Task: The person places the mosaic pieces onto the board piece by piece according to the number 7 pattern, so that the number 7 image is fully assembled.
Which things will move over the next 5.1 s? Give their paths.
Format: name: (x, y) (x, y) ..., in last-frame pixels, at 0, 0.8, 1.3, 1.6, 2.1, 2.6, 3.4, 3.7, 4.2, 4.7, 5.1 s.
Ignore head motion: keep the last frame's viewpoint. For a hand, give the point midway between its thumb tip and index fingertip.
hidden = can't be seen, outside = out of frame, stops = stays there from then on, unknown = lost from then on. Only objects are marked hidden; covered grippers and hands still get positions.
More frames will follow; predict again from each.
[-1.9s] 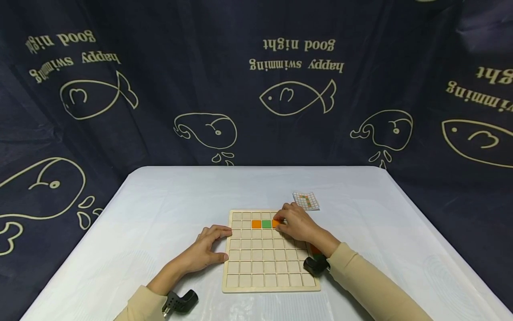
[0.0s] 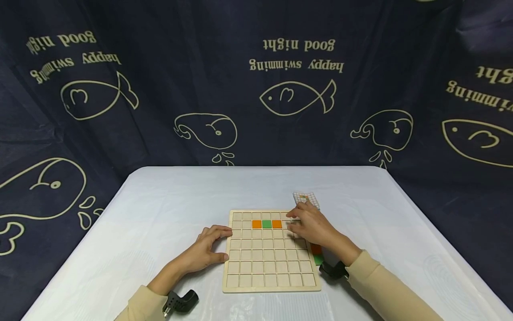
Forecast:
right hand: (288, 223) (304, 227) (311, 232) (315, 236) (319, 238) (318, 239) stops

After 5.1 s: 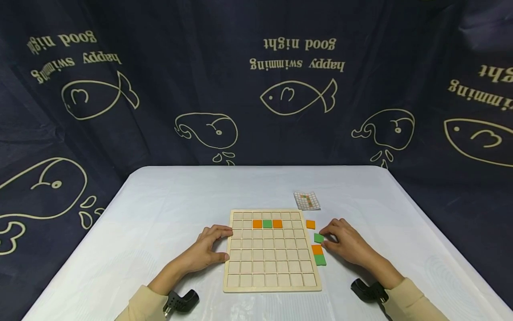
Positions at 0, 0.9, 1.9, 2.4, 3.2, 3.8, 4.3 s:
green square mosaic tile: (319, 238) (312, 235) (294, 233) (285, 231) (279, 231) stops
right hand: (323, 241) (315, 238) (297, 234) (288, 233) (281, 233) stops

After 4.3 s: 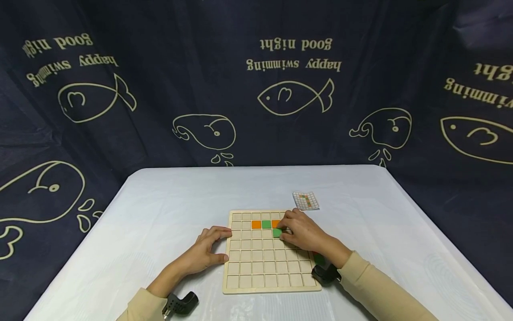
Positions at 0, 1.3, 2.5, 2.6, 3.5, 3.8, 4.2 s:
right hand: (280, 235) (291, 226) (310, 226) (310, 225) (312, 227) stops

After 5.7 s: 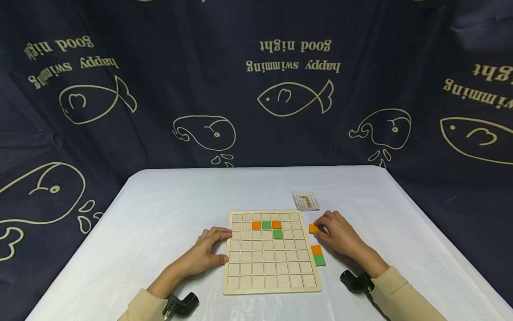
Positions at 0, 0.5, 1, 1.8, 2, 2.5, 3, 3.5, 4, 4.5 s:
orange square mosaic tile: (313, 229) (311, 228) (303, 230) (288, 234) (284, 237) (280, 239) (280, 242) stops
right hand: (317, 231) (314, 231) (306, 232) (290, 238) (286, 239) (282, 243) (281, 246) stops

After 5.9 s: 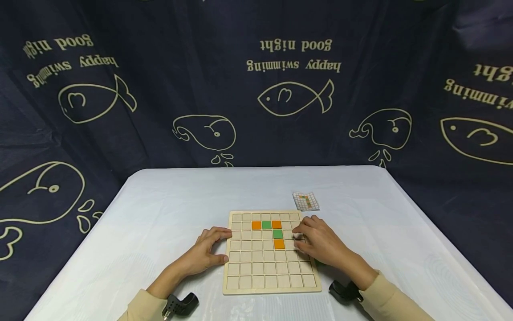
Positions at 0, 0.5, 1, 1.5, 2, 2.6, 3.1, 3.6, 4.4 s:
right hand: (295, 240) (305, 243) (312, 248) (316, 256) (320, 264) (323, 267) (326, 270) stops

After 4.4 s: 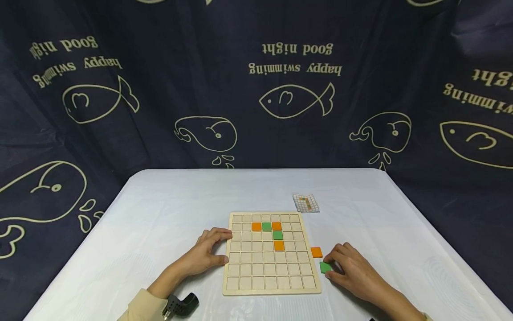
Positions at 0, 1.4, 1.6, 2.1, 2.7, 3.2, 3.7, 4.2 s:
green square mosaic tile: (326, 267) (301, 257) (296, 256) (290, 256) (284, 256) stops
right hand: (326, 271) (302, 261) (297, 259) (290, 259) (284, 259) (281, 259) stops

